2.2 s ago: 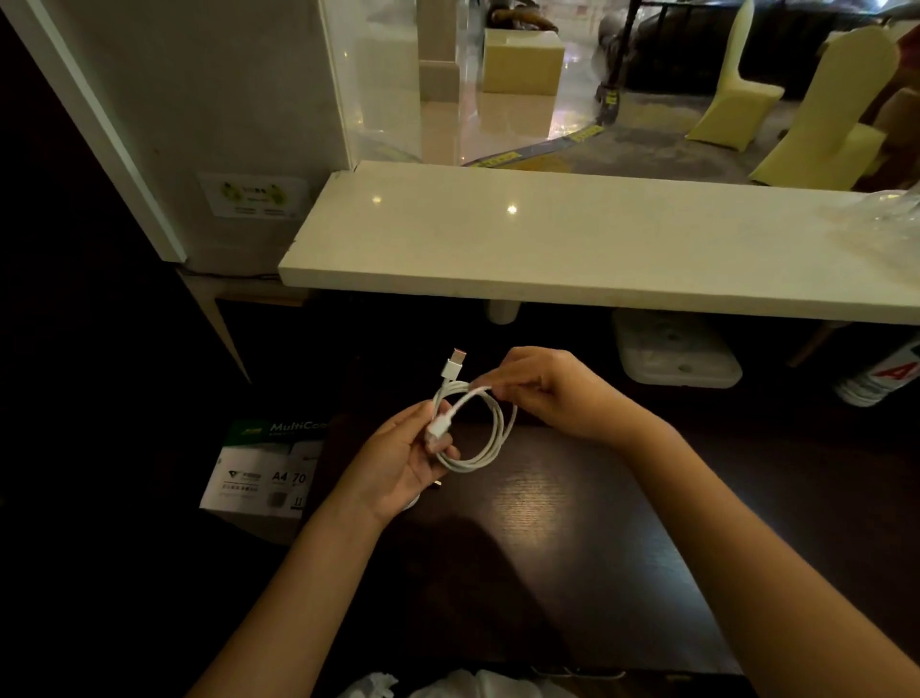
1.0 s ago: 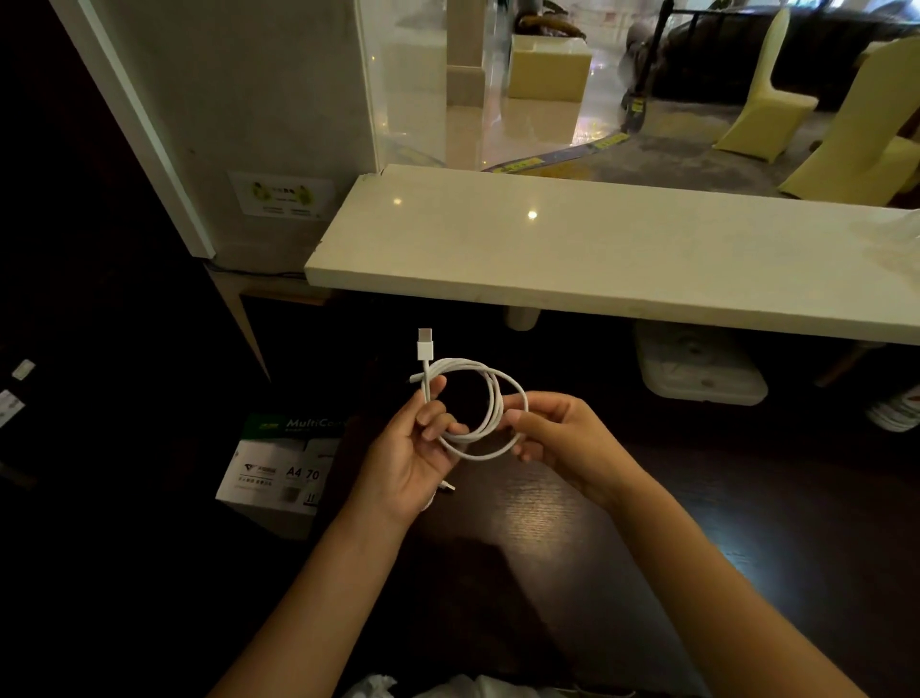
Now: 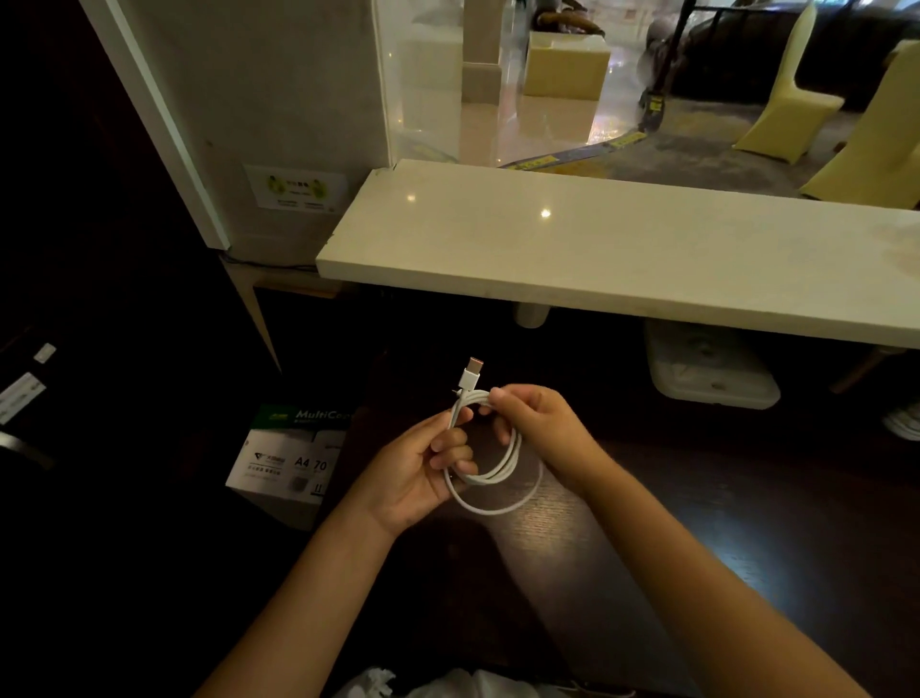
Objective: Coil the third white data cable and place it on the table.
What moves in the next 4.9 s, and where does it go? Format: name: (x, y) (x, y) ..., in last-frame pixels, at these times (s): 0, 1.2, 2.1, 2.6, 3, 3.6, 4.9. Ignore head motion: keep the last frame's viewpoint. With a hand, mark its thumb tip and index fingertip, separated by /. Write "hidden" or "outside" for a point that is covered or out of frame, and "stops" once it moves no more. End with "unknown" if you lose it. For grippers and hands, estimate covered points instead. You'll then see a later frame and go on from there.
white coiled data cable: (486, 443) (475, 428) (486, 447) (492, 466) (494, 485) (483, 467) (445, 457)
left hand: (455, 413)/(475, 415) (439, 399)/(457, 406) (452, 416)/(467, 424) (459, 429)/(473, 446) (476, 441)/(486, 460) (461, 431)/(487, 437) (426, 441)/(437, 414)
right hand: (488, 392)/(480, 414) (511, 397)/(481, 385) (474, 405)/(459, 410) (495, 399)/(472, 431) (485, 371)/(451, 408) (495, 363)/(482, 328) (479, 452)/(458, 426)

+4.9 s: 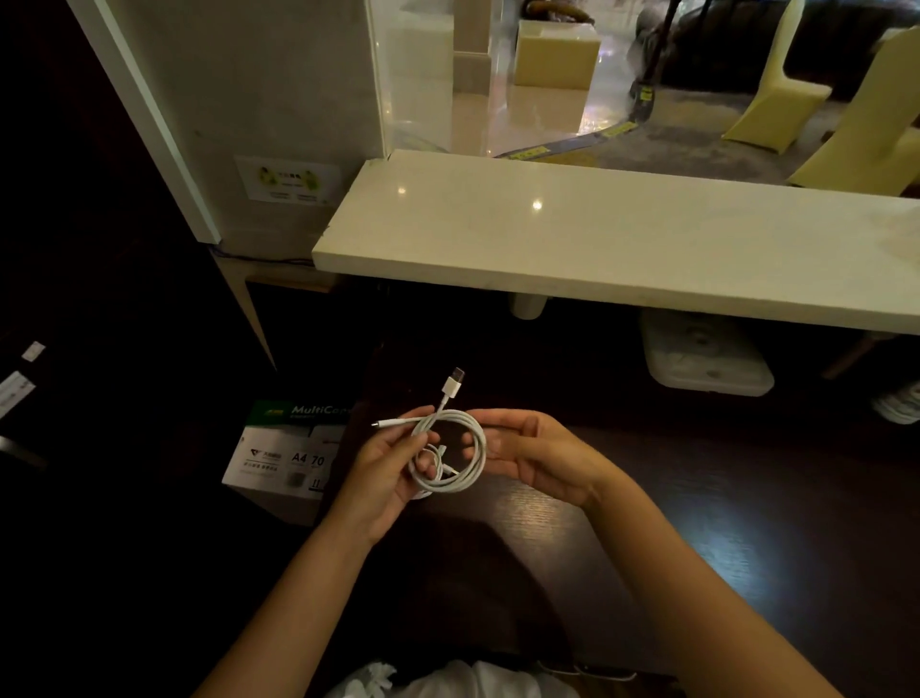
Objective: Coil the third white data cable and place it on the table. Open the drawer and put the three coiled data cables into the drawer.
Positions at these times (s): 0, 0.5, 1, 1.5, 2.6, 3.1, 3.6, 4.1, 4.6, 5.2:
white coiled data cable: (447, 449) (451, 441) (414, 457) (415, 469) (420, 460) (413, 465) stops
dark wooden desk drawer: hidden hidden hidden hidden hidden hidden (593, 677) (593, 648) (621, 688) outside
left hand: (428, 434)/(439, 406) (427, 425)/(440, 399) (394, 436)/(400, 421) (404, 445)/(406, 438) (421, 480)/(421, 451) (452, 575)/(453, 533) (484, 629)/(475, 569) (482, 635)/(473, 578) (488, 654)/(479, 594) (493, 696)/(484, 626)
right hand: (482, 443)/(460, 418) (484, 437)/(468, 413) (442, 446)/(447, 446) (441, 462)/(439, 461) (450, 473)/(461, 458) (490, 554)/(507, 511) outside/(553, 686) outside/(565, 658) outside outside

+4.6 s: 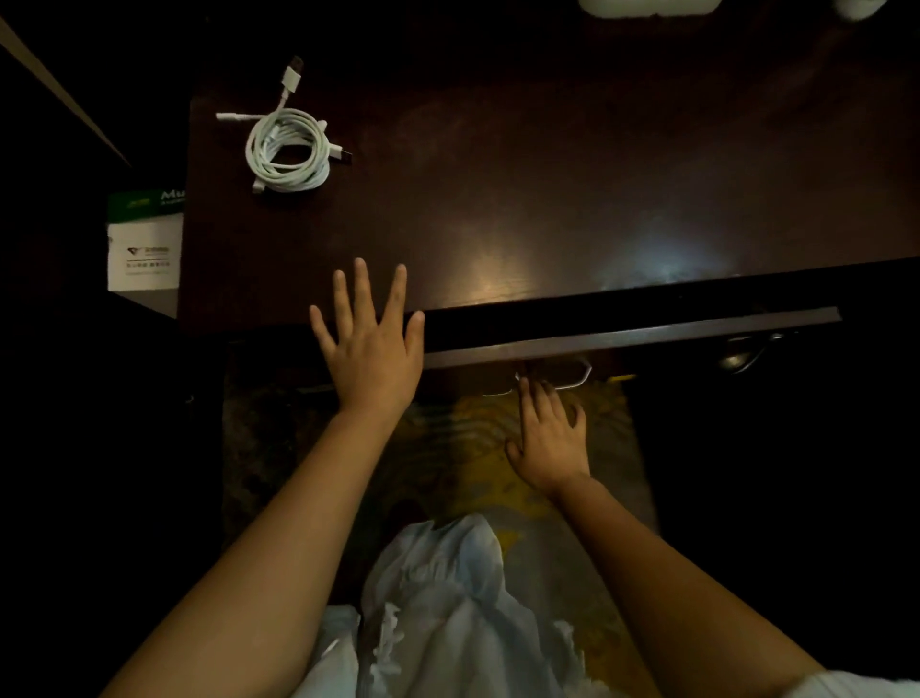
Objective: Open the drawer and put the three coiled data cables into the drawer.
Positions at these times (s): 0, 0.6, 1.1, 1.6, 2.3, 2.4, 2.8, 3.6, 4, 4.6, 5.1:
white coiled data cable: (287, 147) (287, 147) (287, 147) (287, 147) (287, 147) (287, 147) (300, 164) (325, 209) (349, 247) (440, 356) (460, 401)
pair of coiled white data cables: (292, 158) (292, 158) (292, 158) (292, 158) (292, 158) (292, 158) (304, 178) (329, 221) (352, 259) (444, 370) (462, 410)
dark wooden desk drawer: (561, 343) (574, 398) (576, 409) (547, 404) stops
left hand: (417, 313)/(397, 264) (429, 345)/(408, 289) (431, 345)/(404, 291) (435, 363)/(407, 332) (261, 233)/(240, 220) (242, 186)/(219, 174) (242, 143)/(245, 168) (267, 179)/(275, 190) (290, 218)/(303, 222) (399, 365)/(408, 344) (433, 397)/(432, 385)
right hand: (506, 431)/(526, 375) (520, 520)/(543, 460) (527, 546)/(545, 488) (513, 471)/(529, 472) (323, 195)/(331, 154) (304, 143)/(315, 101) (307, 114)/(323, 142) (309, 137)/(316, 139) (332, 190)/(334, 183) (459, 335)/(460, 326) (478, 385)/(481, 376)

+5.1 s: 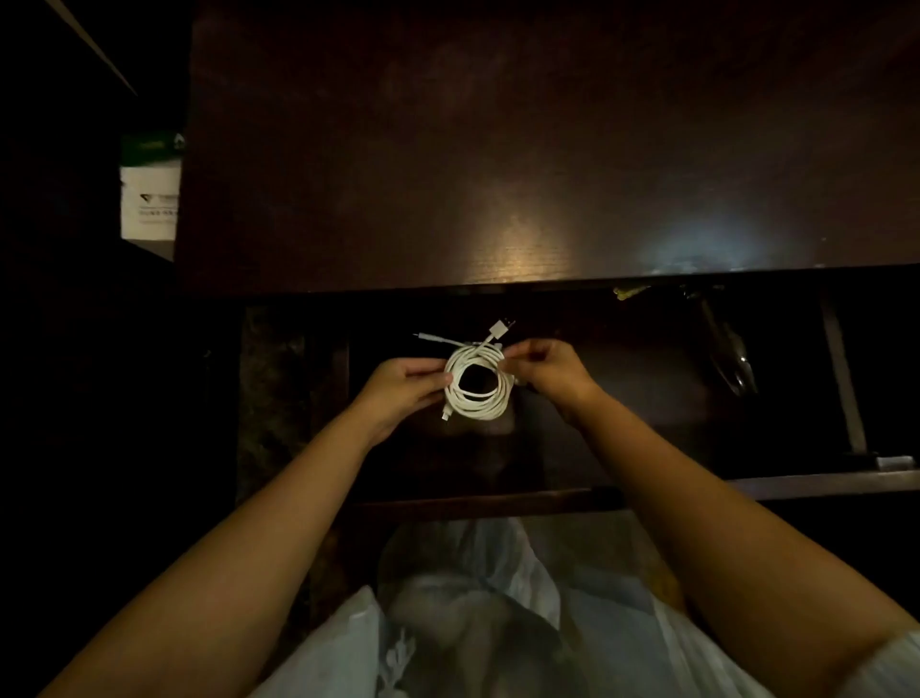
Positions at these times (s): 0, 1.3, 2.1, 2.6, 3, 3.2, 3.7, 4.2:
white coiled data cable: (479, 380) (472, 391) (460, 330) (460, 330) (460, 330) (460, 330) hidden hidden
pair of coiled white data cables: (480, 390) (472, 400) (462, 340) (462, 340) (462, 340) (462, 340) hidden hidden
dark wooden desk drawer: (604, 403) (604, 403) (604, 403) (595, 378) (594, 345) (589, 334) (572, 297) (572, 292)
left hand: (450, 380)/(450, 365) (447, 385)/(442, 367) (492, 607)/(472, 542) (485, 555)/(458, 493) (470, 489)/(448, 426) (464, 453)/(446, 392) (466, 371)/(448, 312) (468, 351)/(443, 297)
right hand: (499, 370)/(504, 362) (495, 375)/(503, 372) (529, 589)/(550, 530) (539, 541)/(560, 481) (535, 473)/(552, 417) (534, 435)/(547, 384) (519, 362)/(541, 307) (514, 345)/(540, 293)

